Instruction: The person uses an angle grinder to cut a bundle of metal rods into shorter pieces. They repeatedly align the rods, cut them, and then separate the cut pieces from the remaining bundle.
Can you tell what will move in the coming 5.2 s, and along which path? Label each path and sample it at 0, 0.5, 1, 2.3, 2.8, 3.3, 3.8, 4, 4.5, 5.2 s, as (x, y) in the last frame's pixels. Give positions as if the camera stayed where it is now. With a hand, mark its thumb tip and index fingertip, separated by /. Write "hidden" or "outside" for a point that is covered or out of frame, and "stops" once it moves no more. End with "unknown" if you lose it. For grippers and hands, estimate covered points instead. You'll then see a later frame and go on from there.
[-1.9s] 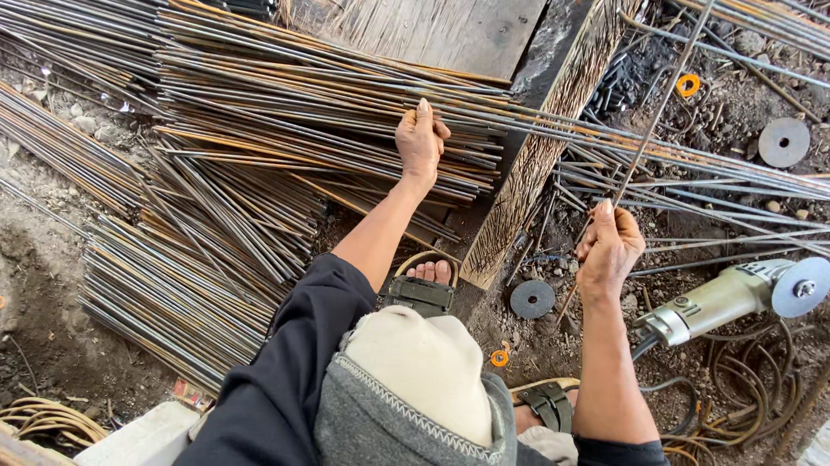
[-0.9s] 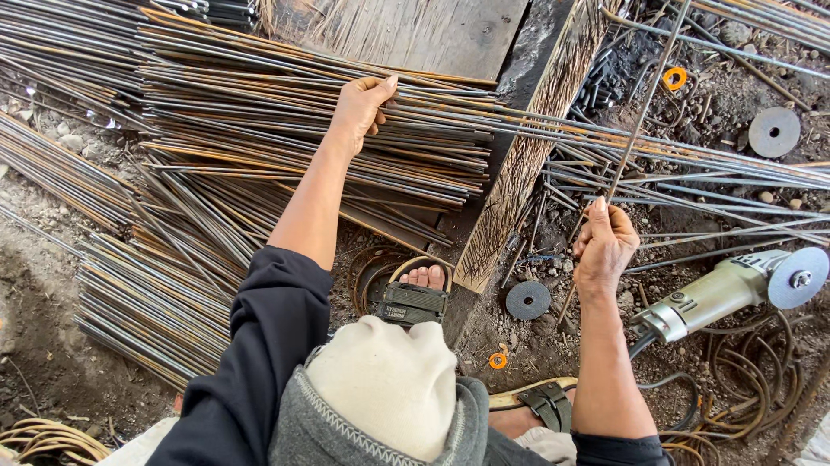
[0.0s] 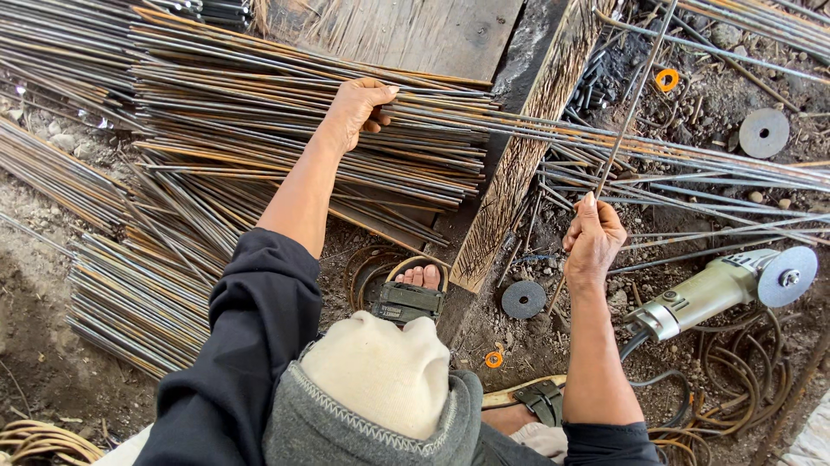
bundle of long metal rods: (581, 135) (585, 140) (585, 140) (566, 134) (563, 134) (576, 139) (583, 141) (584, 140) (583, 141) (610, 149)
single short metal rod: (619, 145) (609, 139) (578, 105) (574, 90) (571, 95) (592, 125) (611, 162) hidden hidden hidden
left hand: (399, 90)/(394, 96) (417, 104)/(410, 85) (393, 65)/(386, 76) (409, 109)/(387, 87) (409, 111)/(386, 86) (445, 132)/(437, 106) (515, 142)/(518, 110) (510, 137)/(521, 110) (511, 133)/(505, 108) (528, 141)/(493, 127)
right hand: (589, 198)/(575, 212) (631, 173)/(629, 178) (609, 169)/(614, 181) (577, 128)/(585, 127) (572, 127)/(579, 126) (602, 142)/(612, 151) (624, 175)/(631, 171) (626, 168)/(631, 162) (630, 152)/(634, 148) (635, 159)/(630, 149)

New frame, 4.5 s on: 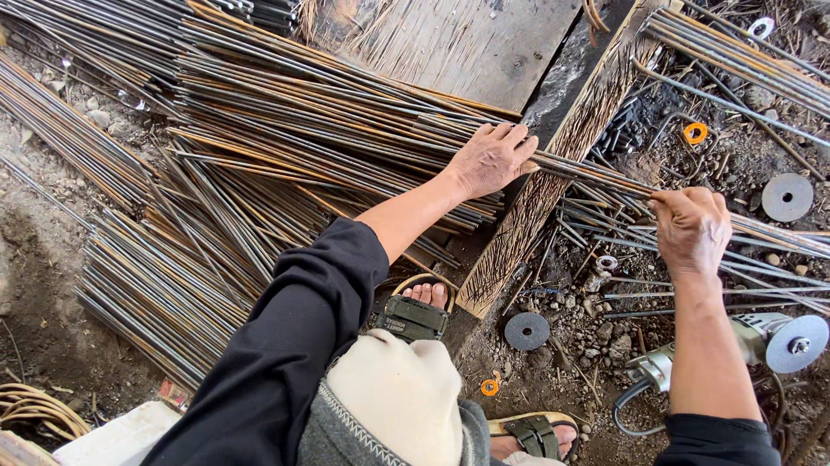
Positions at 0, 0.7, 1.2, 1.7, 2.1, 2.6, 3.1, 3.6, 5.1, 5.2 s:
angle grinder: (742, 344) (742, 344) (742, 344) (742, 344) (742, 344) (742, 344) (742, 344) (746, 353) (718, 278) (687, 263)
bundle of long metal rods: (607, 179) (650, 189) (757, 210) (660, 206) (577, 163) (613, 165) (618, 175) (635, 186) (757, 267) (757, 267)
left hand: (537, 163)/(534, 138) (553, 173)/(519, 155) (568, 169)/(521, 154) (455, 174)/(421, 148) (336, 121)/(302, 94) (421, 123)/(410, 114) (434, 128)/(409, 114) (448, 135)/(412, 116) (589, 319)/(584, 326) (570, 304)/(561, 319)
right hand: (654, 196)/(658, 192) (659, 204)/(655, 194) (810, 229)/(768, 229) (735, 230)/(688, 232) (567, 147)/(545, 144) (533, 133)/(509, 137) (640, 218)/(643, 211) (686, 335)/(736, 379) (652, 274)/(686, 274) (615, 265)/(657, 263)

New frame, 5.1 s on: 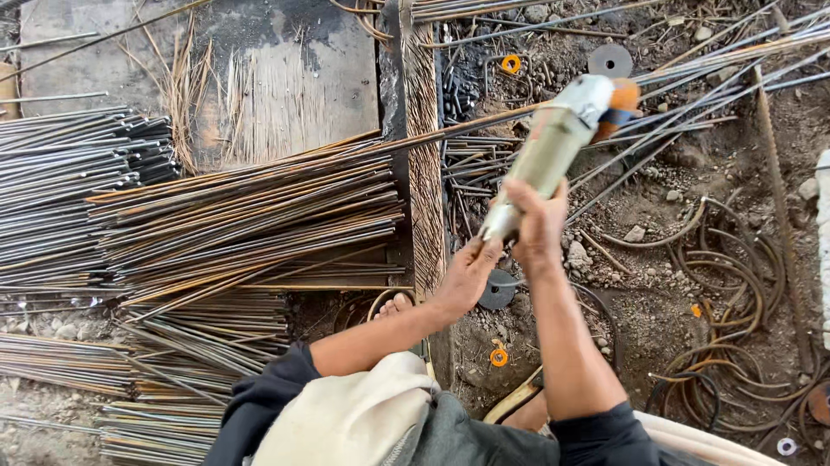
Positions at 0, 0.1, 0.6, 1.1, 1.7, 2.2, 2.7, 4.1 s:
angle grinder: (551, 153) (528, 157) (500, 167) (436, 172) (434, 169) (435, 175) stops
bundle of long metal rods: (480, 123) (480, 123) (480, 123) (498, 122) (493, 124) (493, 123) (495, 126) (503, 125)
left hand: (495, 243)/(505, 252) (479, 242)/(489, 260) (465, 239)/(468, 279) (354, 170)/(328, 172) (354, 173)/(327, 176) stops
right hand: (505, 179)/(540, 165) (477, 190)/(516, 171) (457, 207)/(505, 176) (422, 223)/(455, 179) (419, 214)/(449, 172) (419, 219)/(450, 177) (418, 213)/(448, 172) (423, 218)/(452, 178)

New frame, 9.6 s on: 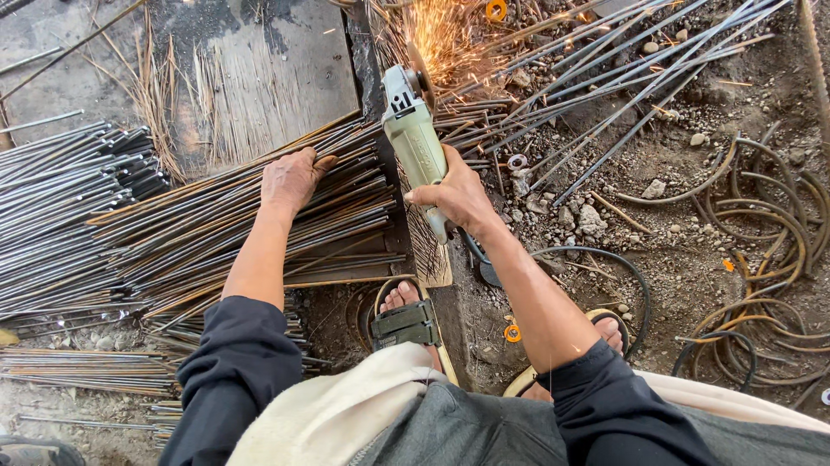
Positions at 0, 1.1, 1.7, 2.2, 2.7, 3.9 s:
angle grinder: (415, 145) (417, 147) (415, 145) (416, 144) (416, 147) (457, 123)
bundle of long metal rods: (462, 91) (463, 91) (458, 93) (460, 93) (459, 95) (273, 170)
left hand: (333, 157)/(312, 167) (333, 158)/(312, 170) (333, 157)/(314, 169) (333, 158)/(314, 169) (332, 159)/(313, 170) (263, 184)/(241, 190)
right hand: (404, 196)/(433, 146) (403, 200)/(432, 148) (402, 197)/(433, 145) (403, 197)/(433, 145) (402, 197)/(432, 146) (435, 177)/(457, 142)

